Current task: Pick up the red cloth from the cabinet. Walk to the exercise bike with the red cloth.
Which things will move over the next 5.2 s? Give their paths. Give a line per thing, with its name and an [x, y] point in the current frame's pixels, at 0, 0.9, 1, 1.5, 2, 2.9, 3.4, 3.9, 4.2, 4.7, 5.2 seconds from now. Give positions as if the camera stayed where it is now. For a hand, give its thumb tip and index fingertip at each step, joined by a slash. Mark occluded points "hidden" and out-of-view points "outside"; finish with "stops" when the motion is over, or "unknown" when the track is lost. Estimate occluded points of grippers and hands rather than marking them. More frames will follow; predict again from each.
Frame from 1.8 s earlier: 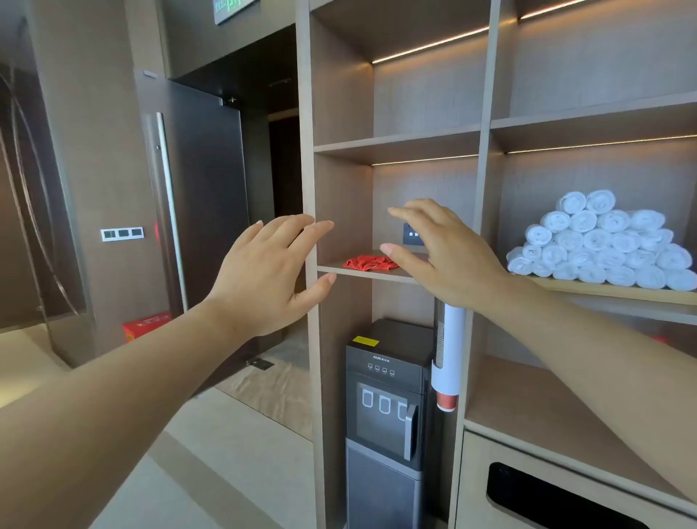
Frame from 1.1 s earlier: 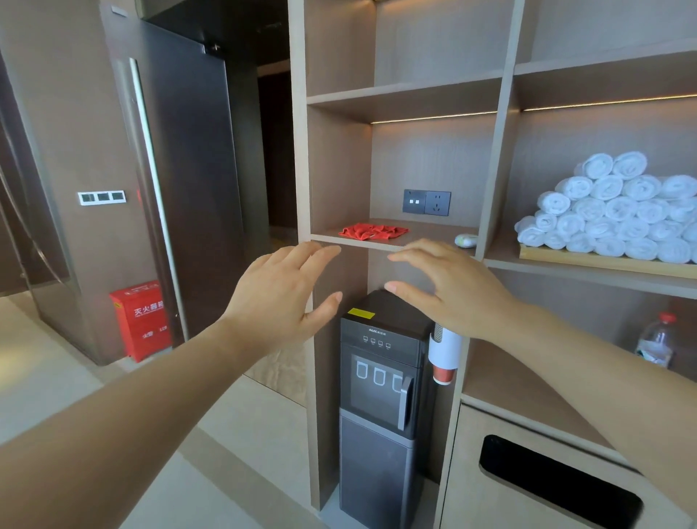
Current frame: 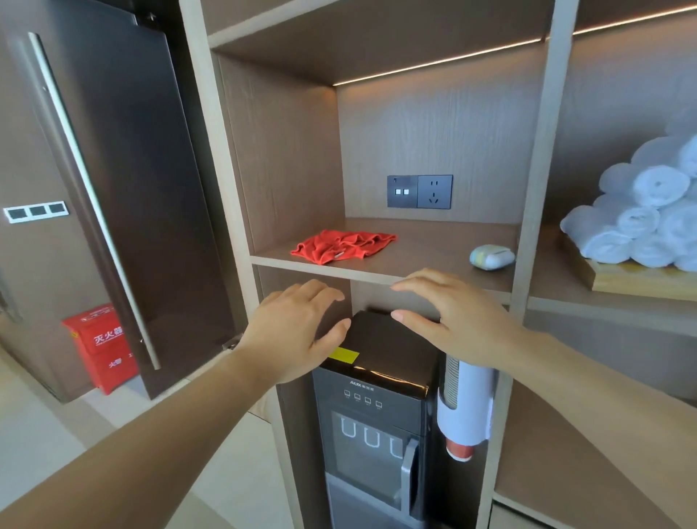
red cloth: [341, 245] [341, 245] [337, 238] [336, 244] [344, 257] [169, 488] hidden hidden hidden hidden hidden
left hand: [352, 318]/[346, 294] [352, 240]/[355, 227] [356, 249]/[360, 234] [349, 256]/[355, 236] [361, 251]/[354, 241] [147, 476]/[166, 442] unknown
right hand: [391, 310]/[389, 287] [369, 247]/[380, 238] [374, 246]/[386, 239] [378, 247]/[386, 237] [390, 248]/[394, 239] [220, 446]/[216, 418] unknown

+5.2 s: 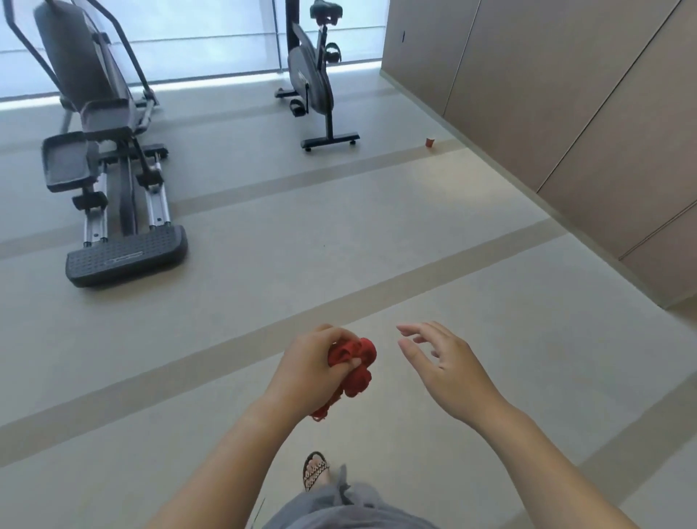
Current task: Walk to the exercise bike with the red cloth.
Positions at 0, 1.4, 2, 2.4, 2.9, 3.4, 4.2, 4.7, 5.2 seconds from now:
red cloth: [350, 369] [251, 54] [269, 23] [269, 2] outside outside outside outside outside
left hand: [355, 359]/[360, 351] [253, 50]/[255, 46] [271, 20]/[273, 18] [270, 0]/outside outside outside outside outside outside
right hand: [399, 339]/[393, 326] [269, 45]/[269, 49] [284, 18]/[285, 24] outside/[280, 4] outside outside outside outside outside

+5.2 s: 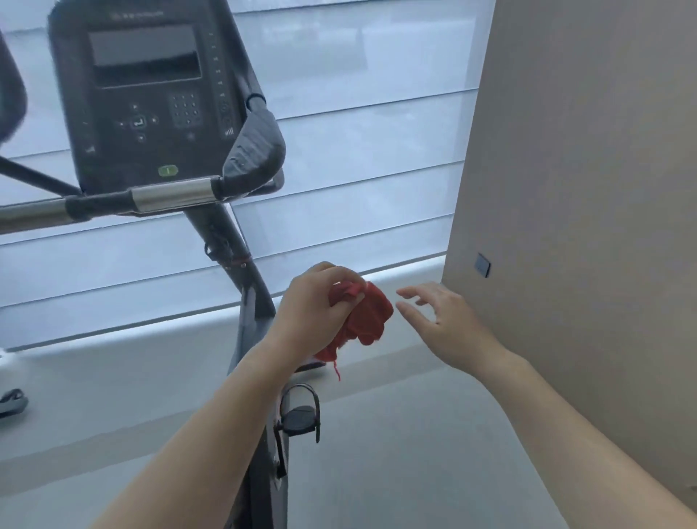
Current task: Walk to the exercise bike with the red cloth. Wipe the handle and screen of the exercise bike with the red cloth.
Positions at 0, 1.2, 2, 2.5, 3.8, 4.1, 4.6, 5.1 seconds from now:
red cloth: [358, 319] [250, 151] [229, 160] [237, 155] [240, 157] [239, 151] [242, 146] [247, 153]
left hand: [356, 292]/[366, 286] [241, 140]/[244, 123] [213, 144]/[222, 146] [205, 134]/[223, 153] [204, 138]/[210, 170] [206, 144]/[211, 170] [206, 143]/[211, 154] [208, 146]/[214, 156]
right hand: [398, 300]/[394, 290] [263, 150]/[262, 129] [223, 153]/[228, 133] [242, 147]/[241, 138] [235, 156]/[230, 139] [237, 145]/[230, 129] [244, 143]/[236, 122] [250, 149]/[240, 128]

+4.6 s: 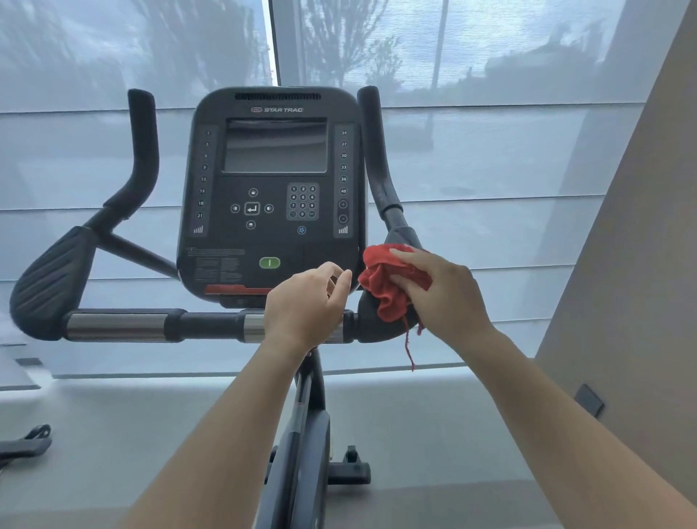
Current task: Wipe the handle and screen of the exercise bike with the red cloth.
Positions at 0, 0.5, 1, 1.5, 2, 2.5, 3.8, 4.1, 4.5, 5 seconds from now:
red cloth: [388, 279] [394, 290] [407, 239] [385, 168] [381, 173] [383, 180] [370, 139] [373, 151] [376, 169] [375, 178]
left hand: [343, 268]/[341, 276] [344, 272]/[344, 279] [355, 209]/[355, 217] [340, 186]/[341, 193] [344, 207]/[337, 180] stops
right hand: [392, 276]/[387, 249] [399, 285]/[391, 258] [409, 229]/[404, 211] [388, 160]/[387, 139] [382, 172]/[383, 153] [384, 177]/[381, 160] [372, 144]/[371, 123] [375, 154]/[373, 133] [381, 175]/[374, 151] [363, 166]/[372, 160]

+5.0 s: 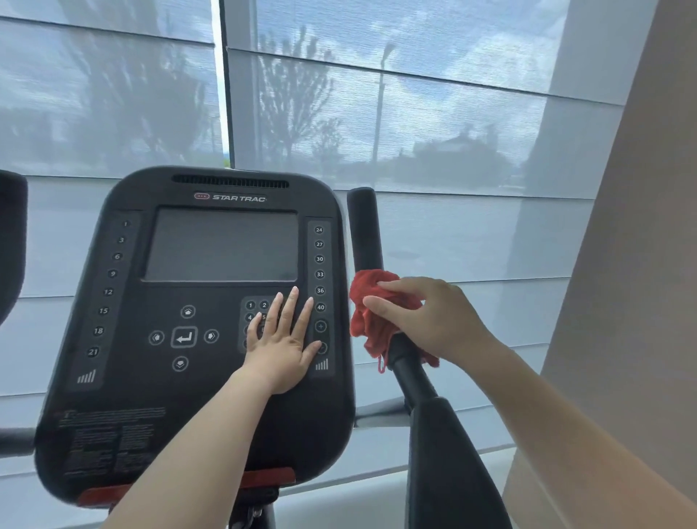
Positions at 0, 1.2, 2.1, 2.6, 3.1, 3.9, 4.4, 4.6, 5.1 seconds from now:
red cloth: [381, 313] [357, 222] [379, 245] [376, 285] [365, 220] [385, 302] [364, 271] [373, 305] [377, 318]
left hand: [318, 336]/[309, 294] [317, 336]/[308, 294] [318, 335]/[309, 293] [319, 335]/[308, 294] [318, 337]/[308, 293] [317, 341]/[309, 294] [256, 337]/[262, 291] [259, 338]/[262, 293] [258, 343]/[262, 307]
right hand: [366, 300]/[373, 284] [345, 216]/[349, 182] [370, 234]/[376, 203] [372, 281]/[374, 248] [362, 214]/[357, 185] [386, 293]/[379, 265] [363, 272]/[358, 240] [373, 295]/[368, 269] [375, 307]/[365, 284]

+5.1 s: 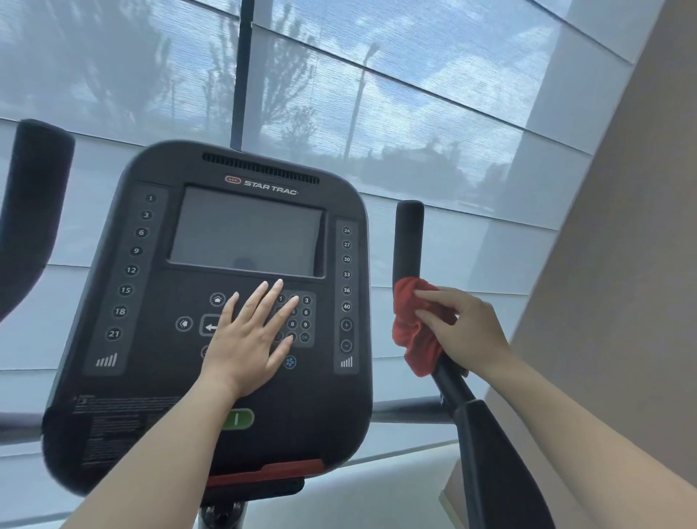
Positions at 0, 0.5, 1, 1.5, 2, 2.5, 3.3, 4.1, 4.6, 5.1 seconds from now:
red cloth: [419, 324] [417, 238] [397, 242] [408, 323] [432, 325] [455, 283] [429, 284] [473, 374] [446, 339] [424, 319]
left hand: [287, 337]/[289, 301] [286, 336]/[288, 301] [286, 337]/[289, 302] [286, 335]/[288, 302] [286, 335]/[288, 302] [305, 337]/[293, 294] [330, 337]/[300, 292] [324, 342]/[298, 299] [320, 341]/[303, 298] [317, 341]/[303, 298]
right hand: [418, 314]/[411, 291] [419, 227]/[414, 202] [391, 255]/[384, 254] [411, 317]/[400, 312] [430, 307]/[428, 290] [455, 259]/[456, 246] [428, 267]/[427, 253] [463, 350]/[454, 340] [444, 322]/[442, 293] [423, 308]/[422, 280]

